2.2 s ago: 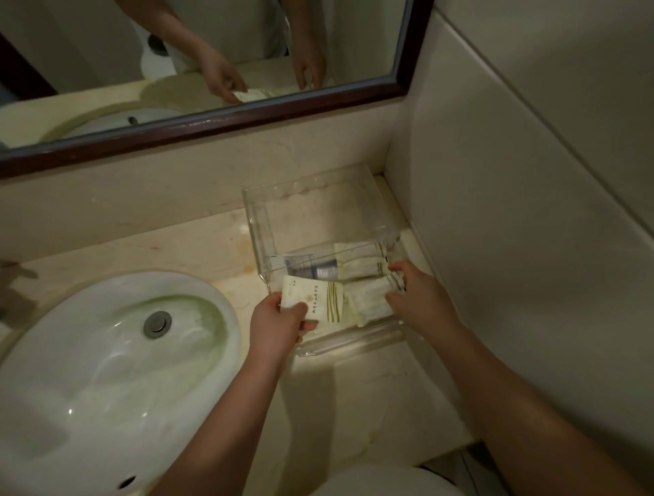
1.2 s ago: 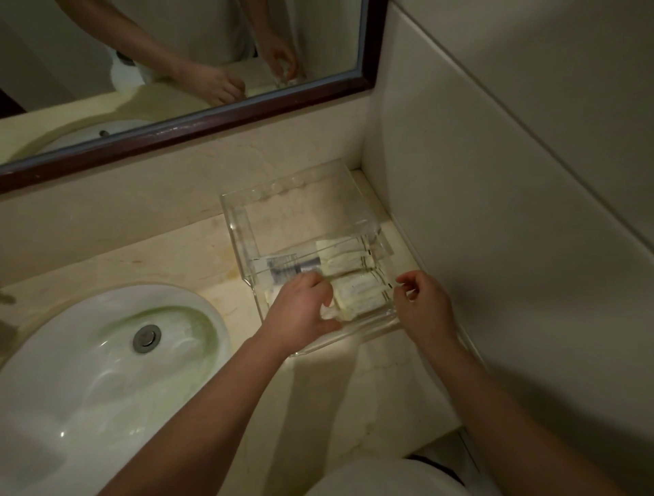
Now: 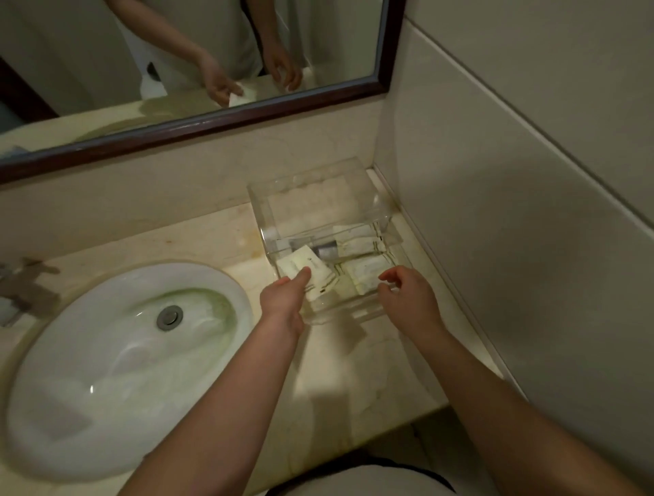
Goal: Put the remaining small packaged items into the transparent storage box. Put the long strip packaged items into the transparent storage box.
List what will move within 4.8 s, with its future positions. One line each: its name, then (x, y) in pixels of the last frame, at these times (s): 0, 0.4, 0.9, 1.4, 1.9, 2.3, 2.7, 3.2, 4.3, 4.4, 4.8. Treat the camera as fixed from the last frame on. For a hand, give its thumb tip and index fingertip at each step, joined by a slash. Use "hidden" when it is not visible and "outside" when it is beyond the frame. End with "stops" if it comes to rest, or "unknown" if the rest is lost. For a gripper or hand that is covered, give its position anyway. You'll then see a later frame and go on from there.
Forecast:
small cream striped packet: (309, 271) (314, 280) hidden hidden hidden hidden hidden (329, 289) stops
small cream striped packet: hidden hidden outside outside outside outside outside outside (328, 258) (327, 262) (315, 256)
long pink and white strip packet: hidden hidden outside outside outside outside outside (35, 366) (382, 249) (379, 242) (363, 228)
long pink and white strip packet: hidden hidden outside outside outside outside outside (124, 479) (418, 374) (417, 363) (413, 338)
left hand: (311, 269)/(301, 275) (335, 287)/(335, 289) (261, 336)/(263, 332) outside outside outside outside outside (310, 262)/(307, 249) (310, 264)/(300, 249) (297, 263)/(288, 264)
right hand: (382, 284)/(381, 279) (382, 288)/(379, 284) (299, 302)/(299, 286) outside outside outside outside (61, 397)/(65, 405) (403, 281)/(404, 288) (400, 273)/(402, 280) (386, 254)/(390, 260)

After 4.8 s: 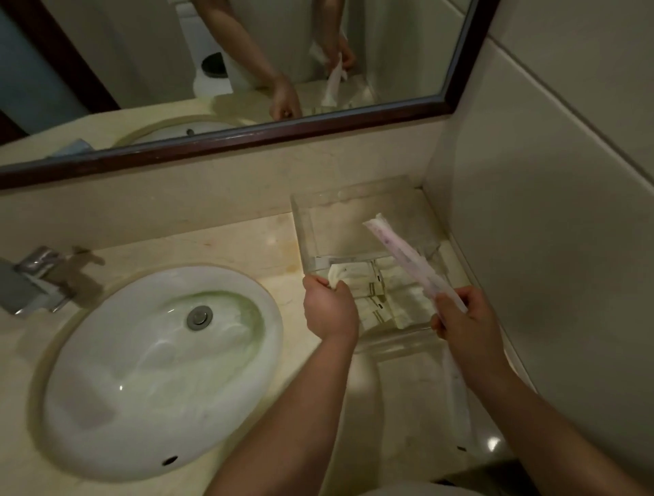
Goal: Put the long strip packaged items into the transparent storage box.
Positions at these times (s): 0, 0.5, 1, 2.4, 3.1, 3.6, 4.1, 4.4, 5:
long pink and white strip packet: (415, 263) (427, 268) (426, 276) (387, 279) stops
long pink and white strip packet: (456, 389) (468, 398) (486, 378) (404, 297) (390, 292) (390, 290) (396, 289) (418, 286) (400, 275)
left hand: (336, 286)/(326, 286) (349, 287)/(342, 282) (372, 317)/(371, 301) (375, 301)/(382, 303) (358, 306)/(358, 292) (332, 279)/(342, 317) (346, 297)/(350, 290) (372, 322)/(369, 316) (337, 306)/(345, 299)
right hand: (437, 294)/(441, 301) (448, 298)/(451, 306) (456, 297)/(457, 303) (433, 274)/(427, 266) (446, 278)/(445, 267) (443, 272)/(438, 273) (453, 265)/(453, 262) (408, 284)/(395, 285) (398, 273)/(387, 270)

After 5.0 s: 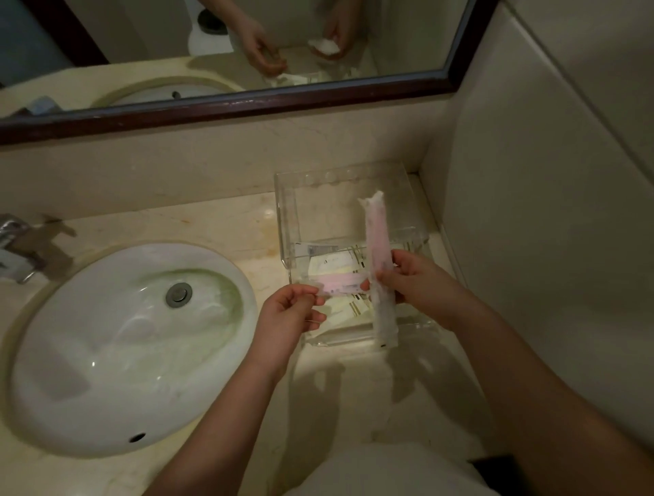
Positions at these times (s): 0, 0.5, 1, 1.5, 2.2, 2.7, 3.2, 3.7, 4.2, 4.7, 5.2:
long pink and white strip packet: (380, 269) (387, 273) (373, 288) (363, 294) (388, 264) (343, 293) (365, 289) (368, 289) (365, 288) (359, 268) (355, 271)
transparent storage box drawer: (363, 291) (363, 291) (363, 291) (363, 291) (363, 291) (363, 291) (363, 291) (363, 291) (363, 291) (357, 269) (356, 270)
left hand: (310, 298)/(319, 292) (349, 319)/(352, 309) (310, 309)/(311, 314) (301, 309)/(302, 316) (376, 289)/(372, 274) (326, 299)/(325, 298) (309, 302)/(301, 299) (313, 305)/(289, 298) (319, 295)/(302, 291) (320, 283)/(306, 276) (319, 276)/(294, 275)
right hand: (376, 269)/(365, 264) (384, 270)/(374, 266) (427, 275)/(425, 279) (416, 288)/(423, 292) (353, 229)/(370, 230) (394, 306)/(393, 305) (411, 288)/(417, 279) (404, 287)/(426, 273) (412, 286)/(422, 285) (404, 265)/(423, 259) (401, 275)/(422, 267)

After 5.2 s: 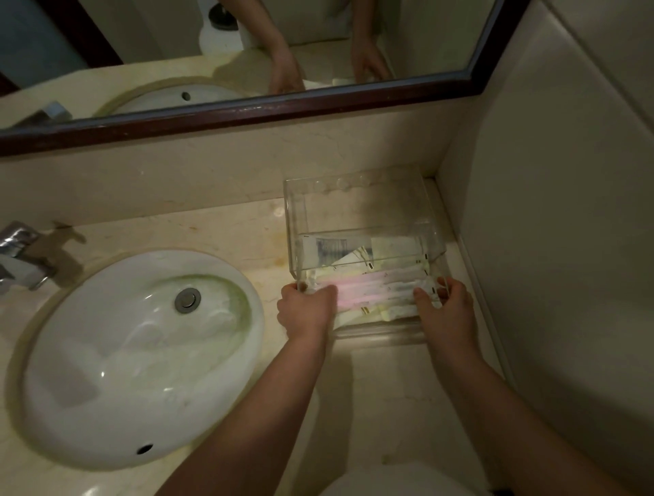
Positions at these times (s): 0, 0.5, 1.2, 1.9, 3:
long pink and white strip packet: (368, 296) (372, 299) (367, 276) (360, 244) (360, 244)
transparent storage box drawer: (368, 285) (367, 284) (365, 264) (362, 253) (360, 232)
left hand: (329, 289)/(303, 286) (326, 260)/(305, 287) (320, 285)/(300, 287) (341, 289)/(294, 280) (334, 281)/(305, 246)
right hand: (416, 289)/(438, 280) (412, 291)/(436, 281) (406, 278)/(443, 264) (403, 266)/(440, 252) (401, 264)/(445, 238)

